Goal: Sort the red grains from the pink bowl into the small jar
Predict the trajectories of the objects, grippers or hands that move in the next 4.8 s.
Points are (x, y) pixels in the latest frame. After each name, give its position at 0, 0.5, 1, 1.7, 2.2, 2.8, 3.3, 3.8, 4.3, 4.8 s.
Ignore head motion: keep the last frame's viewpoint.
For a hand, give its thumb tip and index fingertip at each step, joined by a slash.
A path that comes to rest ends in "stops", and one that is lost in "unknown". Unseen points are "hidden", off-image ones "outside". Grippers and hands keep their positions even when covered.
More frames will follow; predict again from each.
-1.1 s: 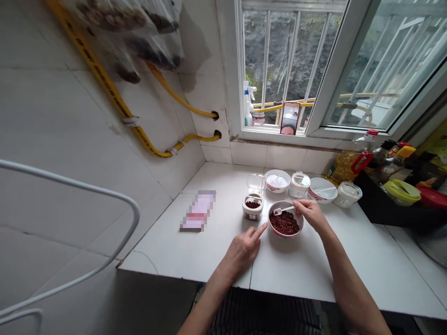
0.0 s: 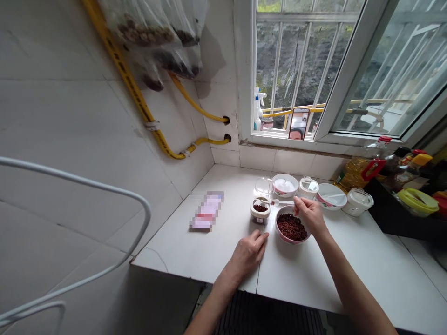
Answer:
small white plastic spoon: (283, 203) (269, 206) (288, 221) (291, 214) (289, 205) (287, 206) (291, 217) (291, 214) (292, 213) (290, 207)
left hand: (263, 242)/(269, 235) (263, 242)/(269, 236) (263, 243)/(274, 228) (266, 244)/(282, 231) stops
right hand: (294, 195)/(297, 214) (278, 203)/(283, 216) (291, 212)/(305, 227) (298, 206)/(306, 223) (300, 198)/(303, 215) (296, 202)/(302, 217) (295, 209)/(305, 225) (298, 206)/(305, 222) (299, 205)/(305, 221) (300, 199)/(303, 216)

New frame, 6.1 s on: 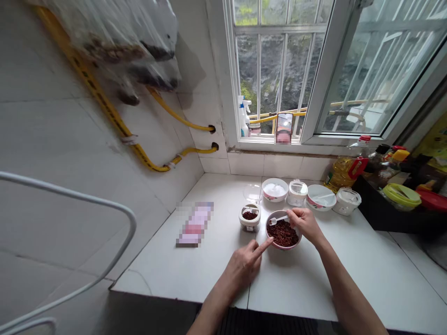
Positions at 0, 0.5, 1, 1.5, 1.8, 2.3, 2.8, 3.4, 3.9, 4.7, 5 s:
small white plastic spoon: (280, 219) (281, 219) (280, 222) (281, 220) (281, 222) (279, 221) (281, 218) (258, 215) (280, 222) (282, 218) (281, 219)
right hand: (287, 209)/(293, 225) (287, 211)/(295, 225) (284, 213)/(294, 226) (287, 210)/(296, 224) (283, 213)/(296, 226) (284, 211)/(293, 226) (287, 208)/(295, 223) (266, 212)/(272, 225) (282, 215)/(293, 228) (288, 208)/(297, 224) (287, 209)/(296, 224)

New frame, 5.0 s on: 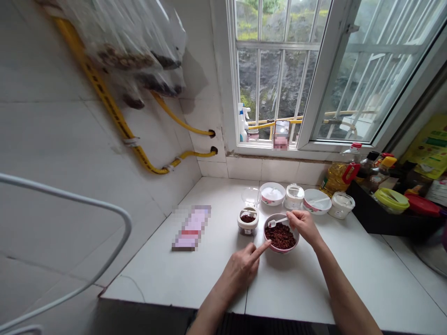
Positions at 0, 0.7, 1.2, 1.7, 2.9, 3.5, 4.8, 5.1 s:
small white plastic spoon: (279, 221) (280, 219) (271, 208) (281, 223) (256, 220) (279, 227) stops
right hand: (284, 212)/(293, 227) (285, 210)/(293, 226) (280, 203)/(282, 220) (283, 213)/(296, 229) (263, 218)/(268, 230) (282, 218)/(292, 231) stops

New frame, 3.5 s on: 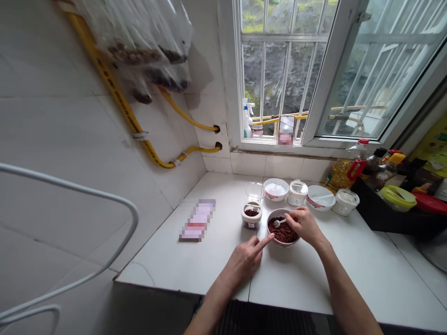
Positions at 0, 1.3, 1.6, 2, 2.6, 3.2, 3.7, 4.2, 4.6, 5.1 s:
small white plastic spoon: (282, 221) (280, 220) (280, 219) (282, 214) (258, 214) (291, 229) stops
smartphone: (286, 129) (286, 129) (286, 129) (286, 129) (286, 129) (286, 129) (286, 129) (287, 123) (342, 203) outside
right hand: (285, 213)/(295, 226) (282, 212)/(295, 225) (285, 211)/(294, 225) (288, 205)/(295, 222) (264, 211)/(271, 224) (294, 224)/(306, 240) (282, 141)/(296, 134) (278, 132)/(300, 118) (336, 218)/(357, 188) outside

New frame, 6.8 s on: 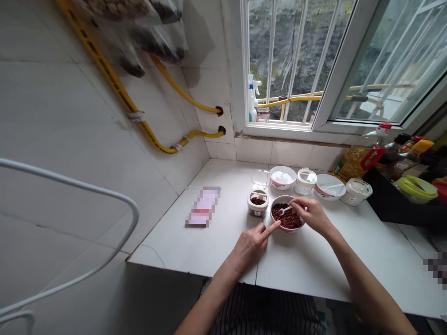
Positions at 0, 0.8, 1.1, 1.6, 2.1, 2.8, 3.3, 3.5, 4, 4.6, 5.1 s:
small white plastic spoon: (286, 209) (287, 203) (270, 192) (285, 196) (282, 212) (280, 214) (283, 211) (283, 210) (283, 209) (270, 192) (287, 203)
left hand: (262, 234)/(278, 220) (263, 234)/(278, 220) (263, 235)/(279, 221) (268, 235)/(276, 228) stops
right hand: (291, 202)/(288, 208) (296, 197)/(293, 201) (282, 192)/(275, 193) (297, 192)/(293, 194) (289, 206)/(286, 211) (288, 206)/(284, 212) (291, 204)/(287, 209) (290, 204)/(287, 209) (291, 201)/(289, 205) (282, 192)/(279, 193) (299, 196)/(295, 198)

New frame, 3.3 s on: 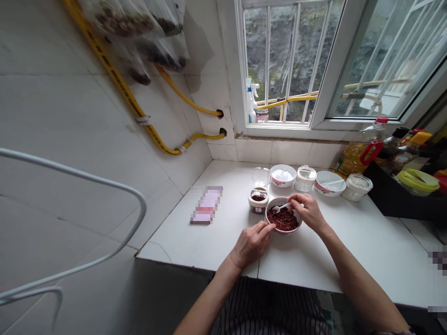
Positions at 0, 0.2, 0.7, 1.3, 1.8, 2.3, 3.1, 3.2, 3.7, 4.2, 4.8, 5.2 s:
small white plastic spoon: (283, 207) (283, 206) (283, 205) (270, 188) (286, 199) (283, 205) (283, 206) (283, 206) (283, 203) (275, 192) (282, 192) (281, 210)
right hand: (290, 199)/(287, 205) (290, 200)/(287, 205) (290, 197)/(289, 201) (281, 188)/(278, 189) (298, 191)/(294, 194) (292, 197)/(288, 201) (290, 198)/(287, 203) (291, 198)/(288, 201) (293, 194)/(290, 197) (287, 189)/(284, 191) (295, 190)/(291, 191) (287, 200)/(285, 207)

